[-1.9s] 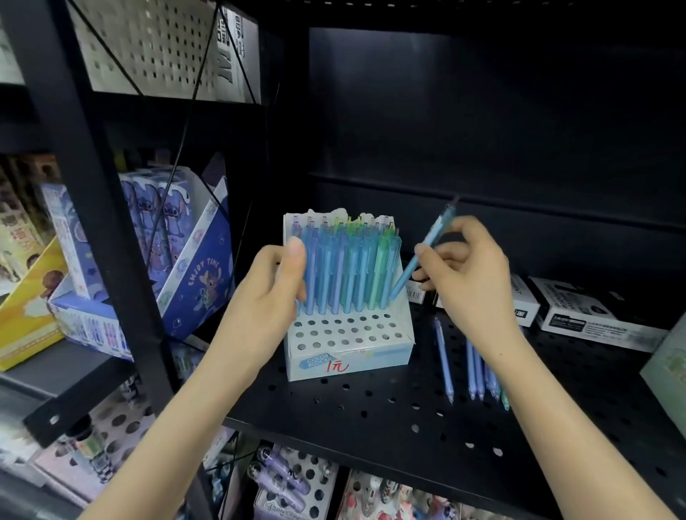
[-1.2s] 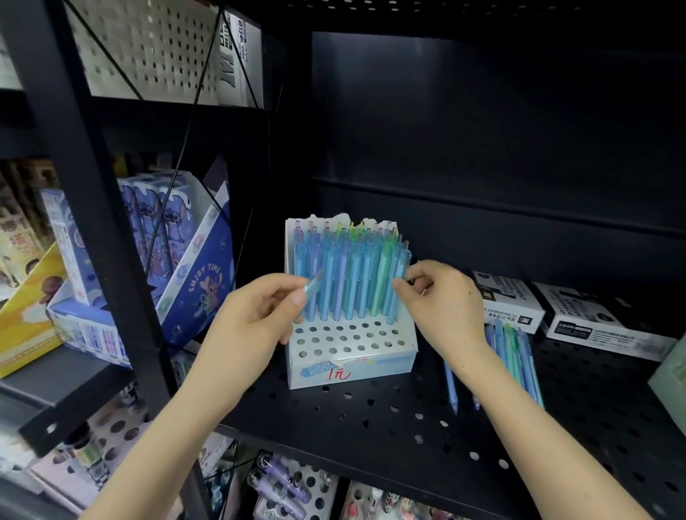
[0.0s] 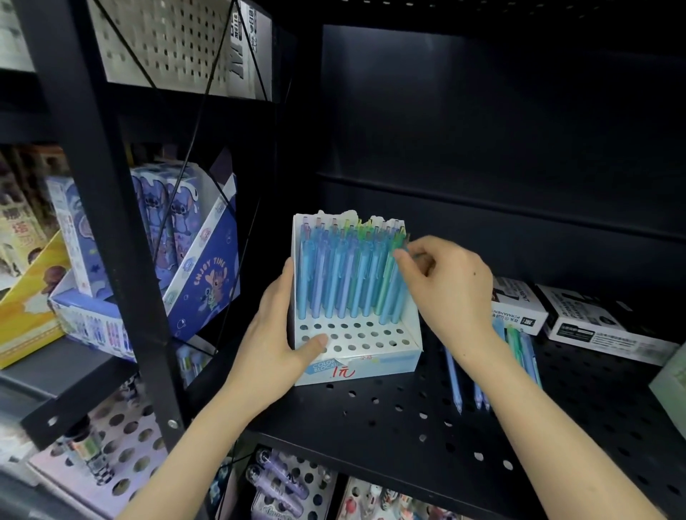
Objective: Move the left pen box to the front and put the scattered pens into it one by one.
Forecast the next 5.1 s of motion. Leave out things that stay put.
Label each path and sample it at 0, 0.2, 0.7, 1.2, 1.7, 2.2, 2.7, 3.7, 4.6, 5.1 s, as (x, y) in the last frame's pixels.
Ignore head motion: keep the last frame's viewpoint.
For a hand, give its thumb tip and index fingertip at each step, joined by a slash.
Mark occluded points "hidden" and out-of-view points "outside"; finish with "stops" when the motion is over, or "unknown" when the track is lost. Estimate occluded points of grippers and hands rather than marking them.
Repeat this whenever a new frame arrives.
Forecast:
periwinkle pen: hidden hidden hidden hidden (530, 354) (542, 326) (499, 298) (423, 236) (379, 283) (371, 295)
green pen: hidden hidden hidden hidden hidden (545, 380) (511, 385) (305, 322) (294, 318) (310, 322)
periwinkle pen: hidden hidden hidden hidden (463, 360) (472, 310) (463, 280) (278, 226) (272, 230) (299, 238)
periwinkle pen: (453, 377) (453, 377) (453, 377) (452, 378) (451, 378) (472, 357) (453, 344) (255, 274) (244, 256) (266, 255)
left hand: (328, 334)/(292, 252) (327, 332)/(291, 251) (392, 331)/(395, 307) (498, 364)/(459, 331) (487, 364)/(464, 353) (479, 310)/(485, 314) (499, 303)/(482, 316) (298, 247)/(290, 272) (299, 253)/(292, 256) (326, 268)/(310, 266)
right hand: (400, 245)/(402, 255) (396, 248)/(398, 245) (521, 344)/(539, 335) (506, 365)/(528, 340) (522, 367)/(528, 377) (534, 341)/(524, 356) (500, 321)/(492, 360) (422, 240)/(409, 246) (374, 275)/(392, 306) (366, 250)/(367, 251)

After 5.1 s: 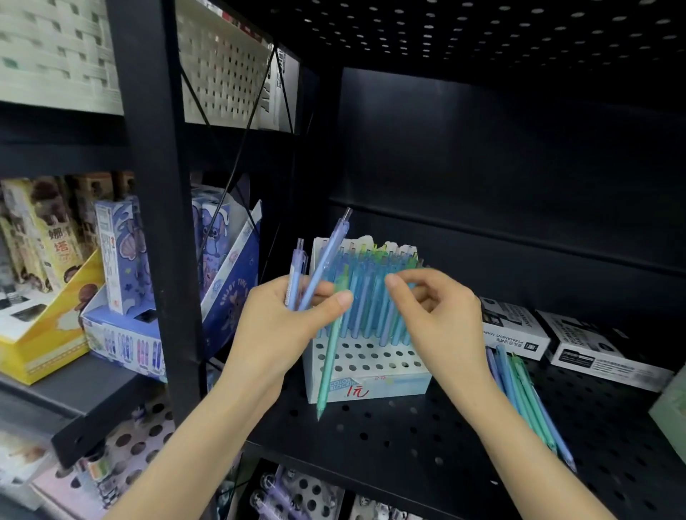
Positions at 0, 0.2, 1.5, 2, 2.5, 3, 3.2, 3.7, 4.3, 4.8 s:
green pen: (332, 343) (336, 363) (379, 315) stops
periwinkle pen: (325, 263) (349, 272) (344, 284) (399, 289) (368, 311) (366, 305) stops
periwinkle pen: (295, 279) (317, 286) (298, 297) (292, 302) (310, 295) (326, 309) (328, 326) (381, 302) (352, 313) (353, 301)
left hand: (350, 292)/(335, 289) (376, 313)/(356, 311) (321, 298)/(336, 297) (311, 302)/(327, 305) (301, 299)/(322, 305) (329, 319)/(328, 312) (350, 324)/(347, 321) (337, 353)/(310, 281) (329, 353)/(310, 285) (365, 343)/(365, 325)
right hand: (387, 275)/(386, 276) (356, 287)/(358, 301) (368, 267)/(357, 269) (419, 257)/(409, 269) (374, 276)/(373, 292) (369, 278)/(369, 276) (353, 297)/(350, 319) (405, 262)/(396, 268) (360, 272)/(358, 255) (520, 360)/(528, 351)

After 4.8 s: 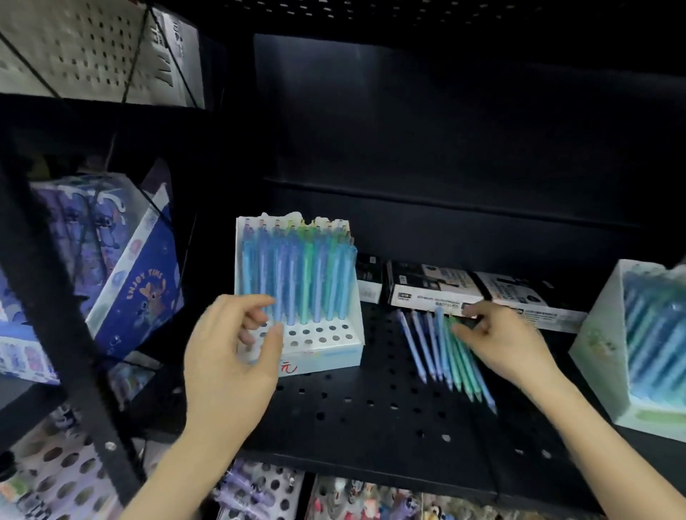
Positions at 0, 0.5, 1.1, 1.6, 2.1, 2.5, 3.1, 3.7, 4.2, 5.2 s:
green pen: hidden hidden (494, 371) (493, 325) (418, 286) (317, 266) (262, 282) stops
periwinkle pen: (480, 381) (480, 381) (501, 392) (494, 340) (379, 293) (227, 285) (204, 288) (206, 283) (251, 258) hidden
periwinkle pen: hidden hidden hidden hidden hidden (200, 302) (169, 305) (162, 295) (168, 295) (206, 298)
periwinkle pen: hidden hidden (391, 344) (419, 327) (332, 304) (195, 292) (186, 288) (188, 287) (188, 277) (229, 297)
left hand: (281, 320)/(278, 302) (436, 335)/(403, 318) (426, 338)/(403, 335) (455, 308)/(453, 322) (378, 295)/(361, 324) (236, 280)/(220, 316) (221, 286)/(222, 288) (227, 292)/(225, 287) (215, 288)/(219, 274) (246, 299)/(260, 318)
right hand: (449, 319)/(459, 310) (448, 343)/(465, 322) (465, 351)/(485, 365) (476, 304)/(470, 314) (411, 264)/(400, 274) (325, 238)/(318, 255) (256, 258)/(271, 255) (252, 245)/(267, 229) (283, 222)/(273, 228) (235, 275)/(231, 283)

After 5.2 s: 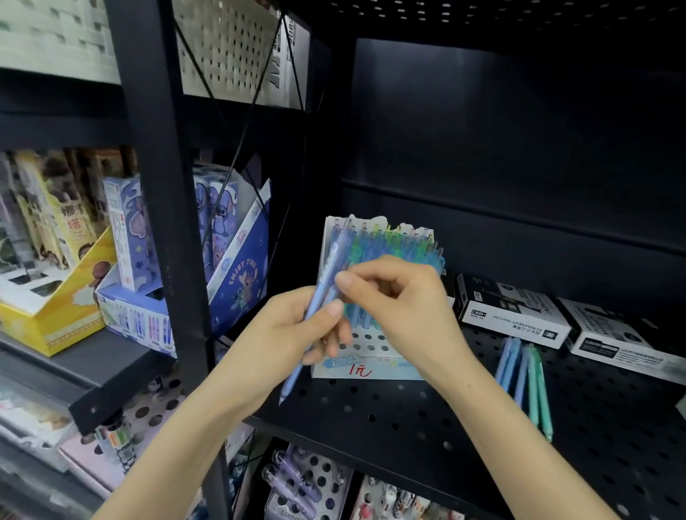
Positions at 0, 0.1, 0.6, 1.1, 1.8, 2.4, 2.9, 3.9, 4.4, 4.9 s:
periwinkle pen: (330, 297) (363, 284) (463, 292) (436, 301) stops
periwinkle pen: (320, 295) (339, 279) (349, 267) (351, 273) (412, 317) (457, 293) (420, 305) (418, 295) stops
green pen: (543, 397) hidden hidden hidden hidden hidden hidden (567, 412) (588, 399) (606, 397)
green pen: (533, 389) hidden hidden hidden hidden hidden hidden (549, 403) (561, 385) (585, 394)
light blue pen: hidden hidden hidden hidden hidden hidden hidden (526, 363) (502, 365) (525, 339)
periwinkle pen: hidden hidden hidden hidden hidden hidden hidden (521, 356) (492, 363) (513, 335)
left hand: (343, 299)/(356, 320) (350, 300)/(374, 301) (336, 282)/(348, 290) (333, 291)/(344, 291) (414, 329)/(421, 313) (369, 333)/(330, 259) (367, 357)/(324, 266) (528, 359)/(518, 326) (505, 375)/(488, 352) (520, 344)/(524, 344)
right hand: (337, 275)/(332, 282) (374, 264)/(365, 270) (493, 251)/(486, 253) (450, 261)/(448, 273) (434, 295)/(421, 299) (471, 272)/(470, 275) (419, 271)/(433, 293) (526, 373)/(546, 351) (558, 389)/(567, 387) (570, 357)/(566, 370)

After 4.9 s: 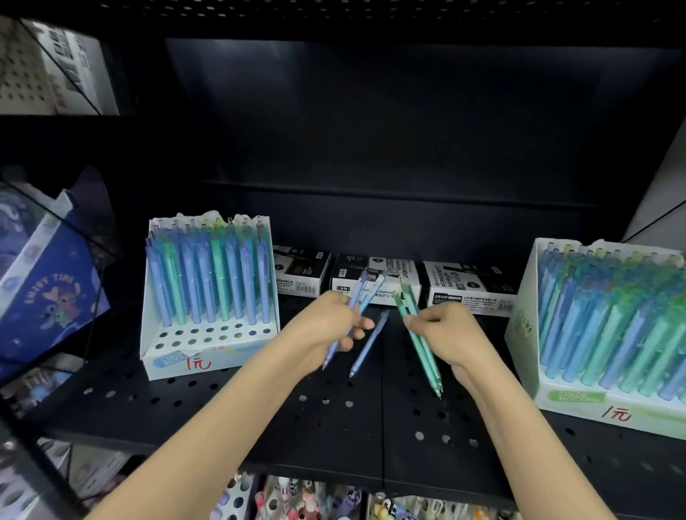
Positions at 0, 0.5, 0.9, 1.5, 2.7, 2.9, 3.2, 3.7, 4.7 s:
green pen: (424, 341) (395, 278) (322, 274) (189, 282) (98, 290) stops
green pen: (418, 343) (383, 318) (240, 270) (156, 277) (219, 277) (218, 279) (216, 286) (185, 309) (185, 309)
light blue pen: (362, 303) (364, 302) (227, 255) (142, 269) (150, 267) (155, 267) (168, 269) (178, 271) (211, 299)
periwinkle pen: (352, 302) (358, 298) (216, 261) (133, 275) (132, 279) (139, 281) (151, 280) (170, 278) (131, 270)
left hand: (358, 310)/(363, 309) (393, 319)/(391, 331) (244, 283)/(229, 300) (153, 290)/(148, 294) (126, 291)/(137, 297) (129, 291)/(141, 300) (139, 292)/(150, 295) (153, 293)/(166, 299) (99, 284)/(116, 286)
right hand: (403, 313)/(404, 325) (384, 290)/(376, 303) (345, 253)/(336, 249) (227, 267)/(233, 273) (216, 244)/(219, 255) (213, 245)/(215, 256) (204, 255)/(219, 277) (155, 255)/(158, 259) (190, 255)/(214, 272)

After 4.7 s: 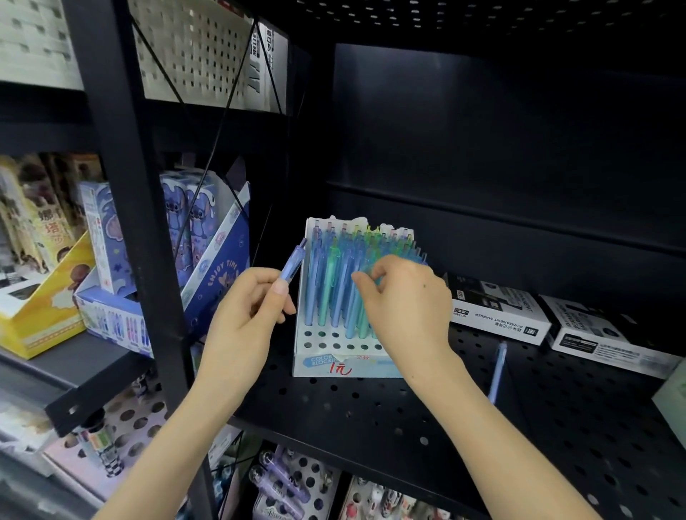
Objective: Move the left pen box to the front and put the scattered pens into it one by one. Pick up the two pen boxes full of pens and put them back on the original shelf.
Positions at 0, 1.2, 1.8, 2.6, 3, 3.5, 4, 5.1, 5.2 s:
white pen display box with blue label: (353, 311) (353, 311) (353, 311) (413, 314) (400, 313) (398, 311) (411, 315) (554, 331) (585, 340)
light blue pen: (355, 306) hidden (406, 300) (406, 300) (406, 300) (406, 300) (406, 300) hidden hidden
periwinkle pen: (290, 266) (355, 296) (392, 299) (392, 299) (392, 299) (392, 299) (392, 299) hidden hidden
periwinkle pen: (497, 372) (497, 372) (497, 372) (525, 349) (405, 286) (384, 302) (378, 298) hidden hidden
left hand: (282, 280)/(295, 283) (317, 332)/(302, 275) (315, 337)/(301, 276) (364, 346)/(347, 280) (365, 346)/(349, 280) (367, 347)/(351, 280) (365, 345)/(341, 282) (453, 341)/(458, 290) (474, 348)/(472, 287)
right hand: (355, 261)/(370, 281) (366, 254)/(368, 262) (438, 281)/(440, 276) (514, 325)/(510, 317) (413, 274)/(416, 271) (391, 287)/(392, 290) (434, 290)/(436, 290) (558, 350)/(587, 394) (584, 355)/(615, 406)

